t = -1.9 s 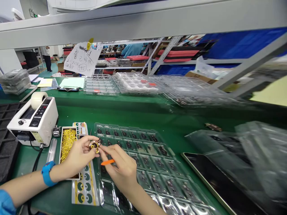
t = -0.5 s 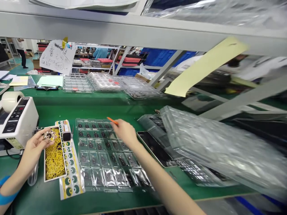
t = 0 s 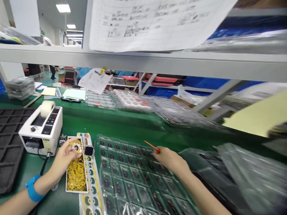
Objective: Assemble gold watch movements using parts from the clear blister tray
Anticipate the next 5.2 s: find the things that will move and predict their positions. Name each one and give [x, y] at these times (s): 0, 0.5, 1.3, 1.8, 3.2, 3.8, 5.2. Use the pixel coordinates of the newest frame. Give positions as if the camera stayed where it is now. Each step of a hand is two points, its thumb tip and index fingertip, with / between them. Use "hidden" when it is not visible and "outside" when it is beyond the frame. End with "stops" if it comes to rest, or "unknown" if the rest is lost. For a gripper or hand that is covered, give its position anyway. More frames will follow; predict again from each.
gold watch case with movement: [76, 148] [83, 157] [85, 159] [90, 162] [89, 166] [88, 165] [87, 168]
orange stick tool: [153, 147] [102, 160] [114, 174] [110, 163] [96, 171] [103, 181] [110, 175]
left hand: [81, 151]/[79, 140] [92, 165]/[87, 166] [90, 162]/[90, 151] [89, 171]/[93, 154] [84, 166]/[88, 167] [93, 169]/[91, 163] [91, 168]/[86, 166]
right hand: [151, 152]/[152, 155] [88, 162]/[93, 167] [100, 162]/[96, 166] [95, 162]/[95, 168] [94, 165]/[91, 166] [95, 166]/[90, 166] [96, 164]/[93, 166]

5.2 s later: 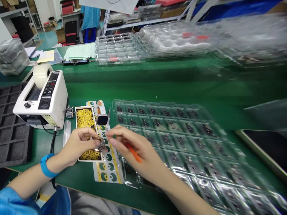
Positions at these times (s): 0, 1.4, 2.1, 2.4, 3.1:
gold watch case with movement: [99, 143] [109, 133] [105, 143] [105, 145] [102, 146]
orange stick tool: [132, 151] [134, 154] [124, 136] [123, 138] [119, 139]
left hand: [104, 143]/[97, 141] [29, 126]/[35, 132] [102, 144]/[95, 154] [99, 142]/[92, 153] [98, 139]/[104, 139]
right hand: [111, 139]/[107, 141] [109, 144]/[111, 147] [115, 142]/[112, 148] [115, 143]/[113, 150] [110, 143]/[107, 149]

